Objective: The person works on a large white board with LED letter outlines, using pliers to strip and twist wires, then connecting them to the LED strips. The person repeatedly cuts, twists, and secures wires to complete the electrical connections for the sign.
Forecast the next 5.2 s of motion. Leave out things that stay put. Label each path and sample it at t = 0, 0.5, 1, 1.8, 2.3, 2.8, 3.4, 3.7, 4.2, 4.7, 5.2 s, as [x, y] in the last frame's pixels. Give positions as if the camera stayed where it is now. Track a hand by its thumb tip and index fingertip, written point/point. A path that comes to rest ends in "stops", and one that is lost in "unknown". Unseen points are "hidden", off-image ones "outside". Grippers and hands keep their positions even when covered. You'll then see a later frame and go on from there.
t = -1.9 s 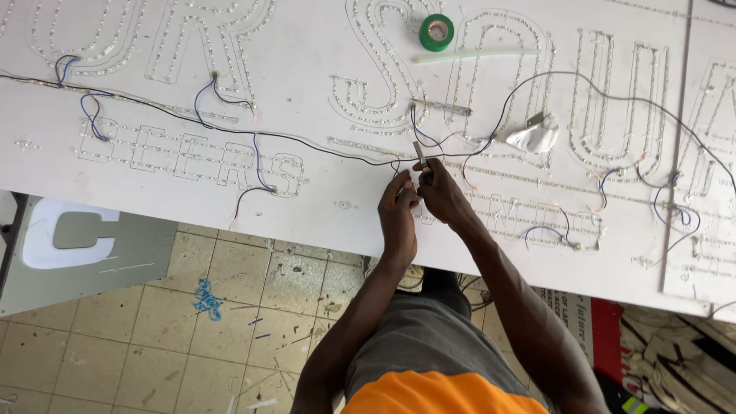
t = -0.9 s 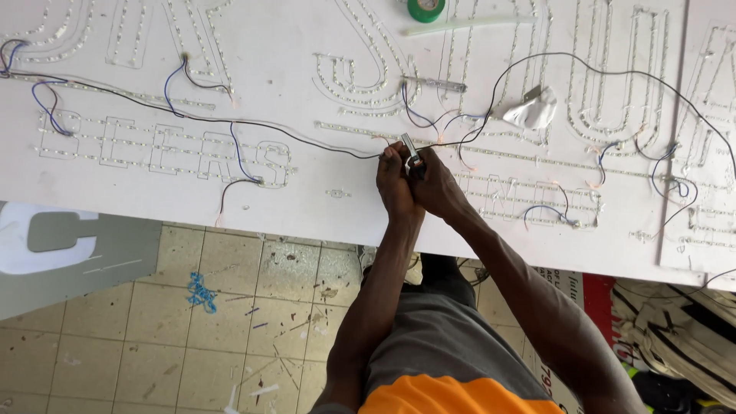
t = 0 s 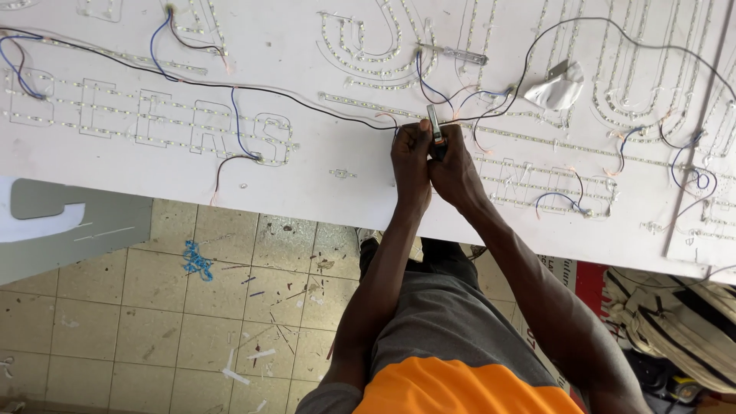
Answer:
pliers with orange and black handles: [437, 139] [440, 137] [435, 136] [430, 151] [427, 163] [400, 162] [398, 170] [403, 162] [404, 167] [398, 155] [408, 155]
long black wire: [425, 125] [427, 124] [421, 126] [441, 118] [428, 88] [391, 100] [383, 102] [382, 103] [377, 108] [376, 108] [406, 103]
left hand: [425, 123]/[428, 133] [424, 117]/[429, 151] [415, 117]/[423, 149] [452, 108]/[438, 124] [434, 69]/[439, 88] [403, 87]/[410, 100] [387, 98]/[401, 110] [376, 99]/[393, 111] [378, 115]/[390, 119] [368, 115]/[382, 115] [406, 113]/[415, 95]
right hand: [436, 162]/[437, 140] [438, 157]/[438, 130] [424, 160]/[434, 131] [427, 158]/[420, 145] [419, 173]/[394, 156] [394, 165]/[368, 146] [387, 173]/[374, 152] [388, 161]/[371, 146] [385, 172]/[376, 162] [377, 166]/[372, 152] [391, 164]/[388, 143]

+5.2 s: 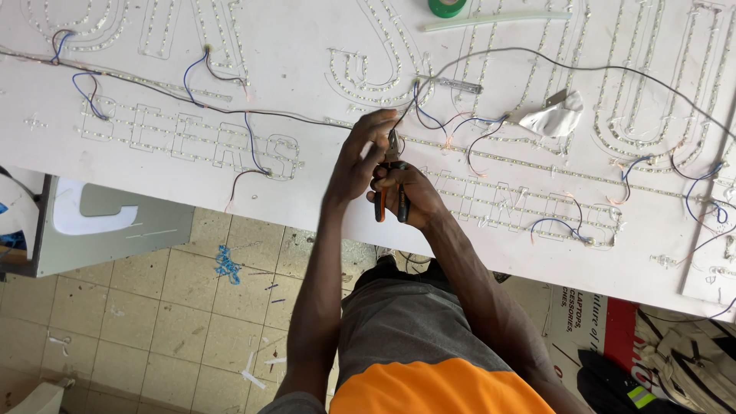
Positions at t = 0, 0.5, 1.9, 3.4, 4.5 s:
pliers with orange and black handles: [392, 176] [442, 206] [543, 201] stops
long black wire: [391, 130] [394, 139] [424, 137] [419, 120] [411, 143]
left hand: [385, 139]/[398, 123] [398, 142]/[403, 139] [418, 140]/[419, 138] [422, 126]/[423, 116] [401, 146]/[408, 144]
right hand: [379, 184]/[378, 165] [434, 221]/[421, 186] [434, 147]/[432, 146] [411, 148]/[404, 140] [416, 139]/[416, 145]

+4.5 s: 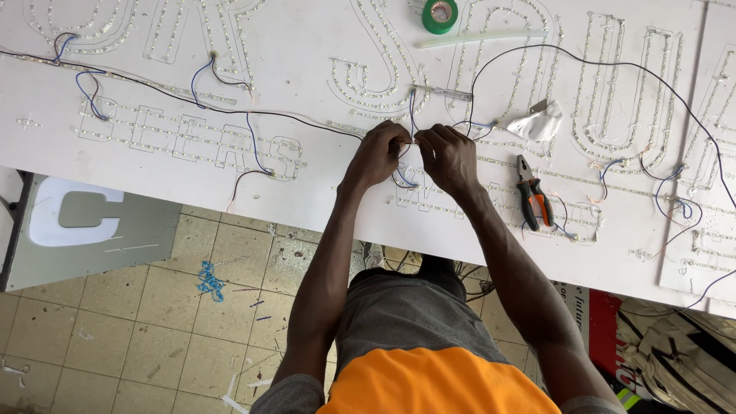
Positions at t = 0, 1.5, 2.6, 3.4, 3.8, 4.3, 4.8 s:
left hand: [401, 145]/[409, 143] [411, 143]/[416, 146] stops
right hand: [418, 136]/[417, 142] [419, 146]/[412, 146] [424, 146]/[422, 150] [431, 153]/[419, 144] [425, 149]/[422, 154] [417, 145]/[416, 145] [424, 146]/[421, 144]

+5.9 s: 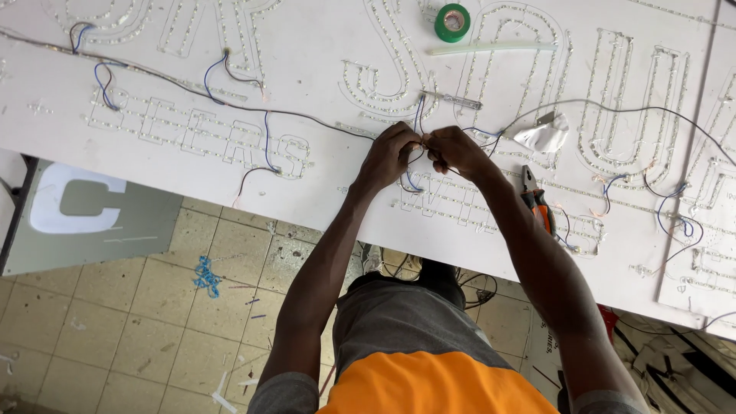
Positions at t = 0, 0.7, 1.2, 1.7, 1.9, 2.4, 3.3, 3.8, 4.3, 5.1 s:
long black wire: [423, 147] [423, 149] [423, 152] [422, 151] [422, 152] [424, 149] [422, 153] [421, 152] [424, 153] [451, 156]
right hand: [427, 141]/[425, 150] [425, 145]/[427, 141] [426, 144]/[423, 150] [429, 147]/[424, 147] [428, 149]/[425, 149] [429, 150]/[426, 141] [428, 151]/[424, 147] [426, 160]/[420, 158] [429, 153]/[428, 153] [512, 163]/[514, 170]

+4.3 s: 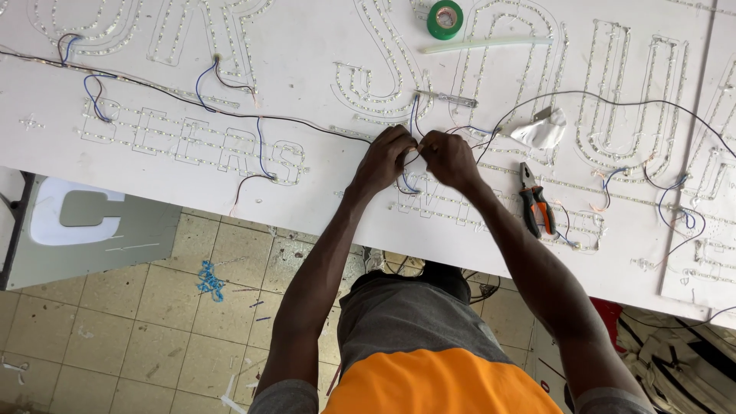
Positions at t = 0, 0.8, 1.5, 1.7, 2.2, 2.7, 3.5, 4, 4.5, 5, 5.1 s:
pliers with orange and black handles: [535, 200] [535, 200] [556, 190] [582, 199] [529, 209] [519, 201] [516, 184] [519, 200] [524, 193] stops
long black wire: [419, 152] [447, 153] [465, 144] [474, 146] [495, 164] [495, 172] [496, 171] [491, 175] [490, 169] stops
left hand: [410, 146]/[417, 148] [405, 151]/[420, 152] [454, 151]/[460, 148] [464, 150]/[471, 143] [486, 167]/[492, 168] [474, 168]/[506, 172] [480, 173]/[516, 152] [470, 162]/[476, 154] [456, 145]/[476, 149] [426, 147]/[451, 146] [425, 147]/[449, 141]
right hand: [424, 151]/[423, 151] [508, 158]/[510, 165] [539, 199]/[556, 179] [573, 203]/[573, 178] [517, 210]/[512, 195] [506, 218]/[508, 203] [495, 200]/[498, 182] [486, 206]/[484, 188] [491, 188]/[485, 177] [486, 197]/[490, 177] [480, 194]/[486, 174]

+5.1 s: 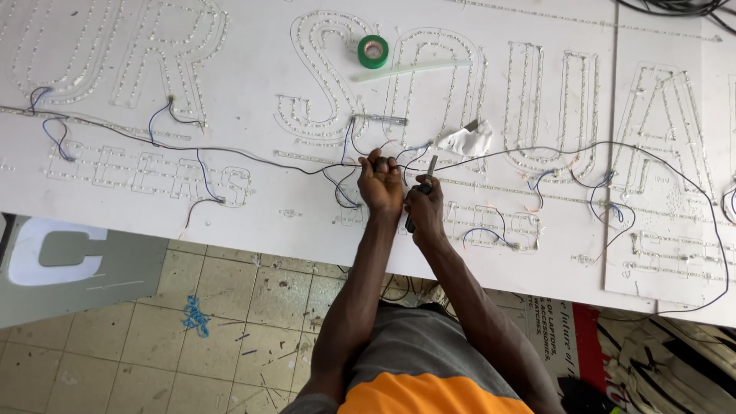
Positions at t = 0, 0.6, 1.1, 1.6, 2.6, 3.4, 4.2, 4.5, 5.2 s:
pliers with orange and black handles: [424, 189] [446, 174] [470, 170] [489, 189] stops
long black wire: [417, 170] [430, 159] [418, 142] [414, 142] [432, 179] [433, 176] [420, 177] [424, 179] [419, 175]
short blue lead wire: [412, 149] [412, 149] hidden hidden [428, 156] [429, 155] [419, 151] [423, 156] [418, 151]
left hand: [358, 159]/[377, 152] [426, 160]/[429, 156] [410, 143]/[414, 142] [408, 142]/[414, 143] [424, 187]/[426, 185] [425, 177]/[429, 180] [421, 174]/[423, 180] [421, 182]/[423, 183] [416, 176]/[419, 179]
right hand: [409, 198]/[415, 179] [448, 194]/[444, 165] [477, 186]/[467, 158] [411, 162]/[409, 158] [436, 175]/[437, 181] [438, 172]/[435, 172] [420, 182]/[418, 176] [431, 175]/[428, 180] [424, 178]/[419, 177]

